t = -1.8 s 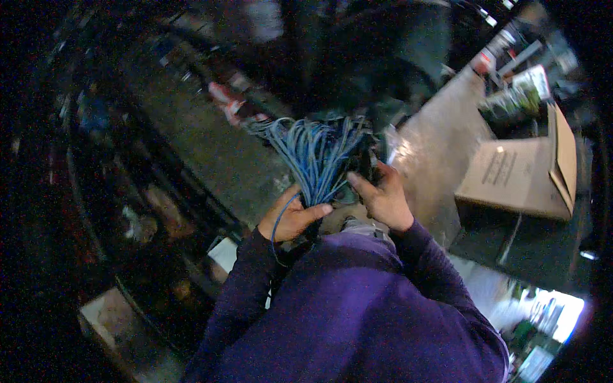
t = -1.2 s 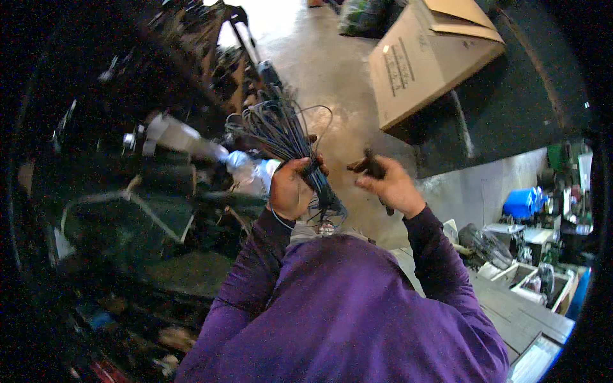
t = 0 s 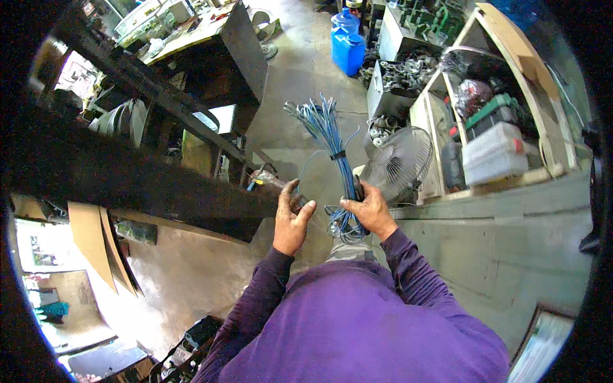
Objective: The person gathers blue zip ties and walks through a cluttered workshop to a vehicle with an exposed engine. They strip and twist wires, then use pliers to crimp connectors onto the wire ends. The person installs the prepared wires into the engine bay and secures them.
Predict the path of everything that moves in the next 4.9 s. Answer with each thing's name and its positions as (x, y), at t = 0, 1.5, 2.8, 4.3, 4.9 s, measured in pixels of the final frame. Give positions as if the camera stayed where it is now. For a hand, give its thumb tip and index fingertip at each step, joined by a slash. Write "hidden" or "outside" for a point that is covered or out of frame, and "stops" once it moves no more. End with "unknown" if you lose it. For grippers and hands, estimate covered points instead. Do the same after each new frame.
bundle of blue wire: (340, 165) (260, 36) outside outside outside
black rubber hose pieces: (359, 191) (284, 39) (332, 6) outside outside
left hand: (310, 202)/(294, 179) (252, 29)/(261, 30) outside outside outside
right hand: (343, 201)/(347, 191) (285, 42)/(279, 36) (331, 6)/(334, 9) outside outside

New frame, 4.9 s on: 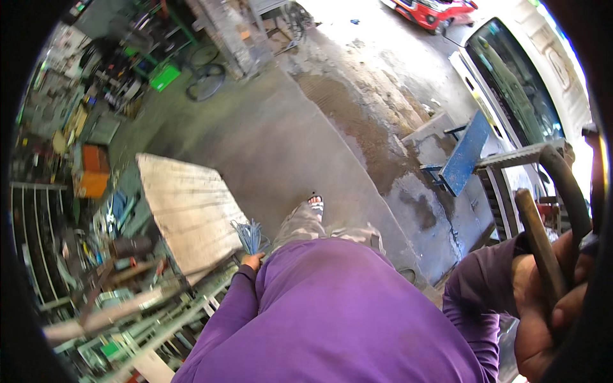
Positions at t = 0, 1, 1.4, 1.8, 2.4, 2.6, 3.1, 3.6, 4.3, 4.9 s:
bundle of blue wire: (249, 241) (165, 123) (126, 143) (91, 168) (73, 187) (69, 204) (67, 224) (71, 211) stops
black rubber hose pieces: (557, 235) (312, 80) (155, 93) (94, 145) (74, 167) (71, 187) (64, 210) (69, 204) (75, 197) (80, 194)
left hand: (263, 258)/(261, 257) (163, 109)/(165, 115) (117, 128)/(119, 131) (73, 161)/(75, 161) (58, 194)/(61, 192) (55, 211)/(58, 209) (57, 229)/(61, 228) (64, 232)/(67, 234) (67, 215)/(70, 217) (79, 203)/(80, 206)
right hand: (559, 322)/(552, 311) (313, 88)/(317, 88) (155, 96)/(157, 97) (94, 142)/(94, 149) (74, 167)/(75, 168) (70, 187)/(72, 188) (64, 209)/(64, 209) (66, 205)/(67, 206) (75, 200)/(76, 199) (79, 198)/(81, 197)

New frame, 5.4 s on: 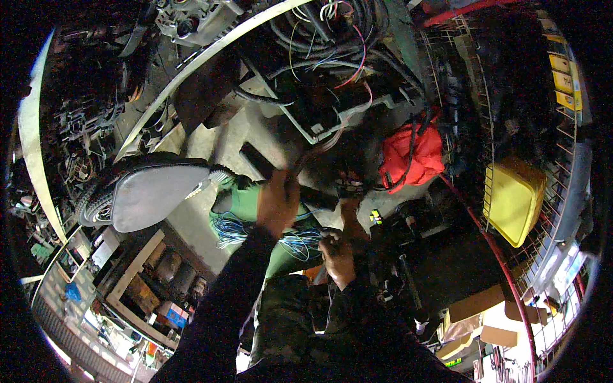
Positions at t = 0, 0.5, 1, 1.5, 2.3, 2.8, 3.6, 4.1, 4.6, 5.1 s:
black rubber hose pieces: (329, 245) (331, 270) (336, 253) (339, 246) (331, 260) (338, 251) stops
pink and white wire: (330, 142) (332, 178) (333, 207) (348, 197) (319, 206) (346, 216) (355, 214) (347, 214) (344, 218) (343, 217)
short blue wire: hidden hidden hidden (226, 111) (304, 275) (330, 217) (333, 221) (330, 220) stops
left hand: (299, 181)/(294, 172) (320, 166)/(313, 160) (320, 65)/(312, 60) (248, 129)/(249, 126) (300, 259)/(299, 260) (328, 238)/(325, 219) (317, 83)/(314, 81) (312, 83)/(309, 82) (309, 82)/(303, 81) (305, 73)/(302, 71)
right hand: (319, 241)/(320, 233) (322, 242)/(320, 249) (320, 248)/(323, 253) (326, 237)/(324, 239) (317, 252)/(318, 256) (325, 242)/(325, 238) (330, 246)/(329, 247) stops

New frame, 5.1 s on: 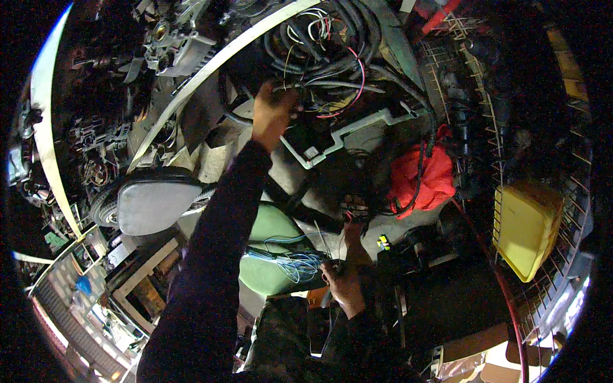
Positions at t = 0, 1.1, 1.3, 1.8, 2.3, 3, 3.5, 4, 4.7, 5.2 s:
black rubber hose pieces: (335, 272) (253, 324) (209, 331) (149, 353) (168, 367) outside outside outside outside outside
pink and white wire: (341, 241) (238, 288) (189, 304) (128, 336) (156, 360) outside outside outside outside outside
short blue wire: (323, 241) (232, 296) (189, 313) (138, 341) (167, 364) outside outside outside outside outside
yellow-green wire: hidden (225, 316) (194, 330) (149, 350) (173, 369) outside outside outside outside outside
left hand: (296, 95)/(295, 93) (221, 320)/(228, 316) (184, 329)/(199, 334) (143, 346)/(147, 349) (171, 371)/(173, 370) outside outside outside outside outside
right hand: (320, 267)/(323, 271) (237, 319)/(246, 317) (194, 330)/(208, 328) (148, 352)/(153, 350) (170, 368)/(171, 365) outside outside outside outside outside

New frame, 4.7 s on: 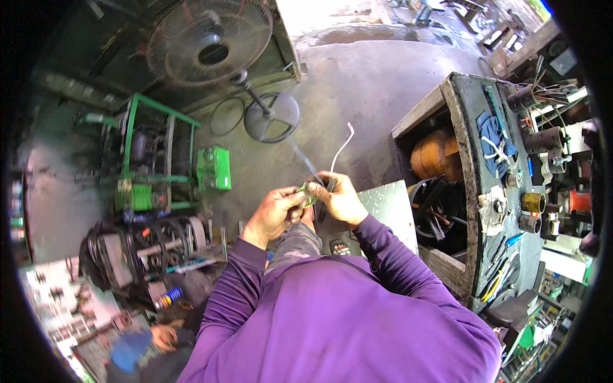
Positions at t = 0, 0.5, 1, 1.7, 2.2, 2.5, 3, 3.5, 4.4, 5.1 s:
black rubber hose pieces: (328, 193) (363, 120) (399, 21) outside outside outside outside outside outside outside
pink and white wire: (336, 155) (381, 91) (391, 7) outside outside outside outside outside outside outside
short blue wire: (308, 166) (352, 89) (380, 12) outside outside outside outside outside outside outside
yellow-green wire: (307, 193) (348, 107) (355, 25) outside outside outside outside outside outside outside
left hand: (302, 191)/(306, 199) (349, 96)/(349, 101) (358, 19)/(357, 24) outside outside outside outside outside outside outside
right hand: (309, 189)/(308, 188) (356, 102)/(356, 106) (384, 17)/(385, 22) outside outside outside outside outside outside outside

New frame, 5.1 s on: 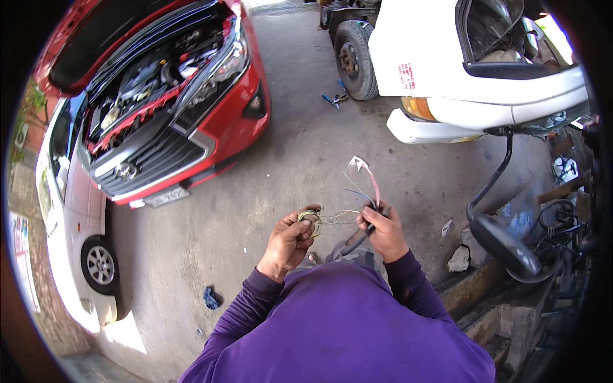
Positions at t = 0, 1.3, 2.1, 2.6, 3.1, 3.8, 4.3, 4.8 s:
black rubber hose pieces: (358, 236) (342, 24) (361, 2) (374, 2) outside (349, 6) (376, 53) (380, 57)
pink and white wire: (374, 182) (322, 23) outside outside outside (344, 1) (341, 3) (354, 6)
short blue wire: (360, 191) (331, 22) (357, 1) (374, 3) hidden hidden outside (352, 1)
yellow-green wire: (314, 221) (308, 25) (323, 3) (334, 1) outside outside outside (349, 5)
left hand: (310, 225)/(317, 215) (289, 26)/(294, 25) (290, 1)/(288, 5) (302, 0)/(297, 1) outside outside outside outside/(349, 2)
right hand: (363, 210)/(361, 211) (336, 24)/(339, 26) (357, 1)/(359, 5) (372, 1)/(374, 5) outside (349, 6)/(351, 8) (375, 49)/(384, 56) (377, 55)/(384, 59)

